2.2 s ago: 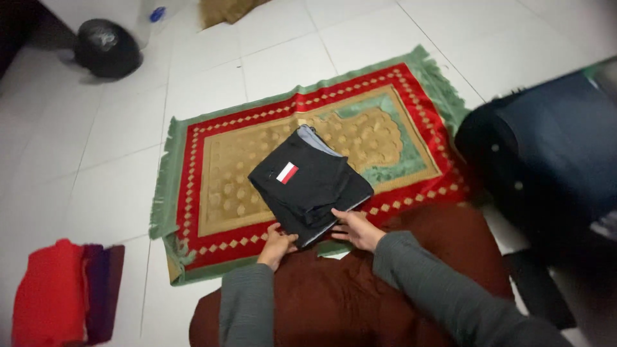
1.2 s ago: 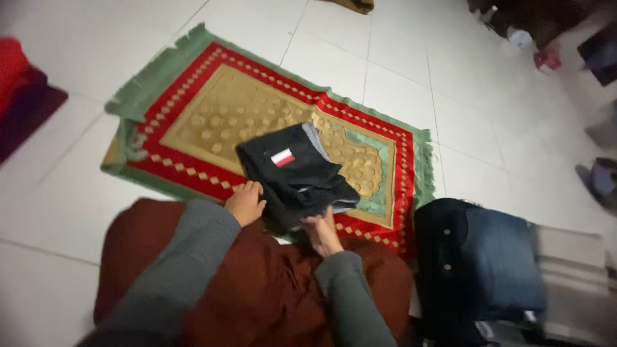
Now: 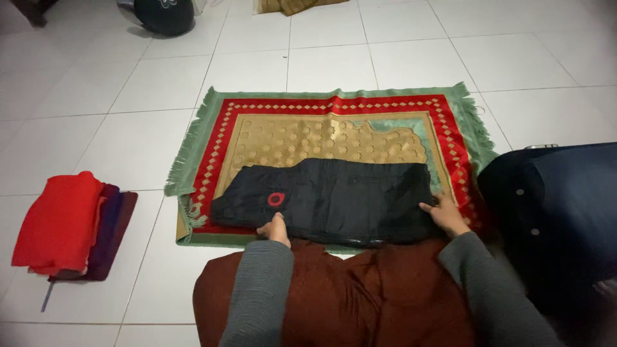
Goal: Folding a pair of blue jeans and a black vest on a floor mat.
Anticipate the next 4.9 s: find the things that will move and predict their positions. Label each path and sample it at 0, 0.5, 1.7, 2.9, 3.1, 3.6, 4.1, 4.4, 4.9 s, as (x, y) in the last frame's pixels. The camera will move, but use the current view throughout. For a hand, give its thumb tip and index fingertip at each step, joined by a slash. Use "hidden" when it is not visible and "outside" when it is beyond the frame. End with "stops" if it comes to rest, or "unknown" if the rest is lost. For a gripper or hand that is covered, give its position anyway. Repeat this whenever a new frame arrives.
black vest: (326, 200) (324, 200) (330, 194) (328, 222) (336, 209) (356, 56) (341, 173) (337, 175) (327, 171)
left hand: (281, 215)/(259, 231) (293, 212)/(265, 203) (325, 223)/(330, 215) (162, 218)/(143, 216) (216, 159)/(197, 135) (169, 35)/(154, 31) (236, 207)/(235, 201) (252, 220)/(250, 204) (328, 247)/(342, 213)
right hand: (422, 205)/(428, 196) (424, 210)/(426, 199) (394, 240)/(379, 218) (511, 187)/(512, 180) (462, 142)/(458, 134) outside (425, 220)/(424, 216) (416, 201)/(419, 191) (394, 205)/(390, 195)

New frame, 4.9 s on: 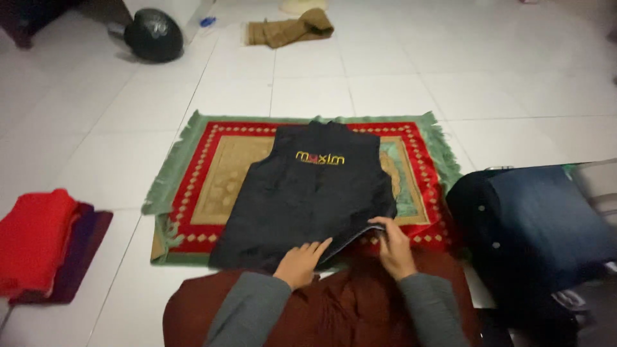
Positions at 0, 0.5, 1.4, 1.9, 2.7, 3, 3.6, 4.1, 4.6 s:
black vest: (310, 195) (310, 200) (303, 196) (322, 204) (334, 197) (340, 196) (352, 199) (374, 207) (361, 214)
left hand: (311, 272)/(325, 237) (334, 284)/(344, 250) (351, 269)/(350, 252) (234, 250)/(218, 243) (308, 237)/(305, 223) (339, 252)/(342, 239) (348, 265)/(359, 245) (311, 259)/(317, 239) (281, 254)/(299, 235)
right hand: (376, 229)/(371, 219) (381, 234)/(384, 229) (363, 243)/(368, 227) (387, 237)/(383, 235) (356, 244)/(351, 238) (356, 247)/(352, 248) (369, 237)/(365, 236) (420, 264)/(410, 263) (394, 277)/(388, 262)

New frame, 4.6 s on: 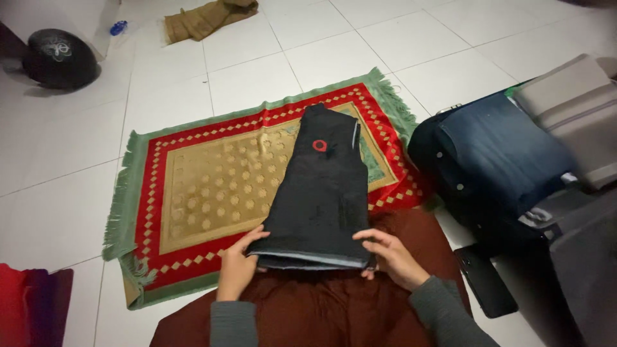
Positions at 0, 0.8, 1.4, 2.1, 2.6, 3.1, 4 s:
black vest: (320, 193) (308, 203) (298, 225) (288, 230) (301, 214) (300, 210) (290, 218)
left hand: (254, 256)/(266, 232) (228, 252)/(221, 228) (228, 232)/(234, 225) (225, 261)/(235, 248) (242, 243)/(247, 230) (246, 218)/(242, 221) (241, 225)/(232, 224)
right hand: (366, 244)/(358, 231) (348, 268)/(340, 255) (356, 295)/(345, 284) (320, 317)/(282, 293) (321, 291)/(306, 276) (319, 242)/(311, 250) (328, 266)/(305, 243)

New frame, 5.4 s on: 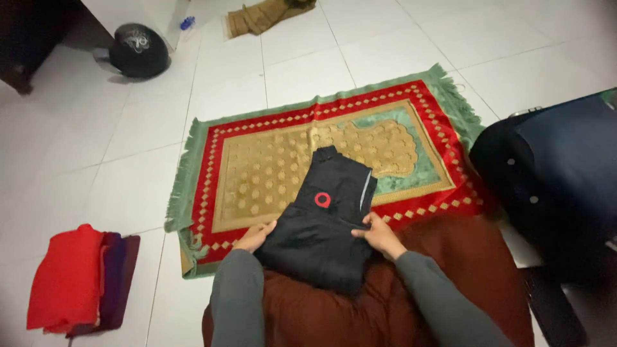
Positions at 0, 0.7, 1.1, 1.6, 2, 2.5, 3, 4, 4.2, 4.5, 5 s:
black vest: (320, 224) (321, 221) (319, 219) (322, 223) (295, 136) (317, 180) (316, 193) (318, 185) (321, 177) (317, 175) (323, 171)
left hand: (275, 221)/(275, 229) (281, 229)/(268, 234) (285, 237)/(291, 242) (281, 222)/(288, 229) (258, 159)/(244, 142) (290, 217)/(284, 200) (267, 263)/(291, 250) (283, 224)/(285, 228) (283, 209)/(282, 216) (279, 201)/(279, 213) (290, 196)/(284, 196)
right hand: (350, 236)/(361, 228) (349, 231)/(371, 215) (355, 222)/(361, 217) (360, 225)/(353, 226) (340, 116)/(348, 87) (353, 198)/(355, 177) (366, 270)/(351, 243) (371, 242)/(356, 222) (364, 210)/(361, 205) (352, 198)/(354, 194) (358, 186)/(366, 200)

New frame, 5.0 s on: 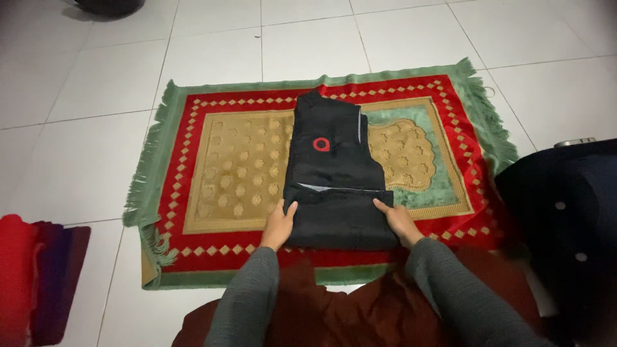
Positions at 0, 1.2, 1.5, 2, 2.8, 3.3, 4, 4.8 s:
black vest: (335, 175) (323, 202) (326, 200) (341, 178) (340, 205) (343, 220) (341, 224) (341, 248)
left hand: (295, 203)/(285, 199) (288, 223)/(290, 215) (285, 225)/(288, 222) (286, 193)/(284, 191) (294, 213)/(286, 215) (300, 217)/(278, 229) (287, 220)/(299, 224) (289, 224)/(304, 217)
right hand: (377, 200)/(381, 214) (372, 254)/(354, 230) (385, 252)/(356, 232) (386, 196)/(375, 204) (387, 217)/(381, 223) (394, 244)/(376, 216) (358, 269)/(338, 229) (368, 250)/(359, 252)

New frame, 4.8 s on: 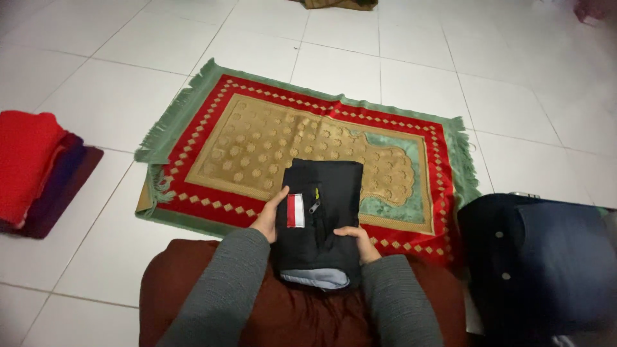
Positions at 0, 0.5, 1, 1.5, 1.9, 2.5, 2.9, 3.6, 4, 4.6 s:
black vest: (319, 224) (320, 224) (347, 206) (343, 215) (325, 212) (330, 213) (353, 211) (358, 211) (351, 211) (340, 198)
left hand: (284, 189)/(296, 191) (282, 188)/(287, 188) (295, 196)/(303, 197) (304, 217)/(286, 201) (275, 189)/(292, 196) (274, 188)/(290, 191) (331, 237)/(329, 215) (328, 229)/(319, 218) (308, 215)/(302, 204) (272, 188)/(278, 185)
right hand: (341, 231)/(333, 233) (335, 229)/(332, 213) (334, 223)/(341, 182) (344, 225)/(371, 214) (322, 218)/(322, 212) (330, 212)/(323, 218) (396, 215)/(413, 208) (403, 213)/(412, 197) (338, 228)/(341, 207) (324, 240)/(333, 202)

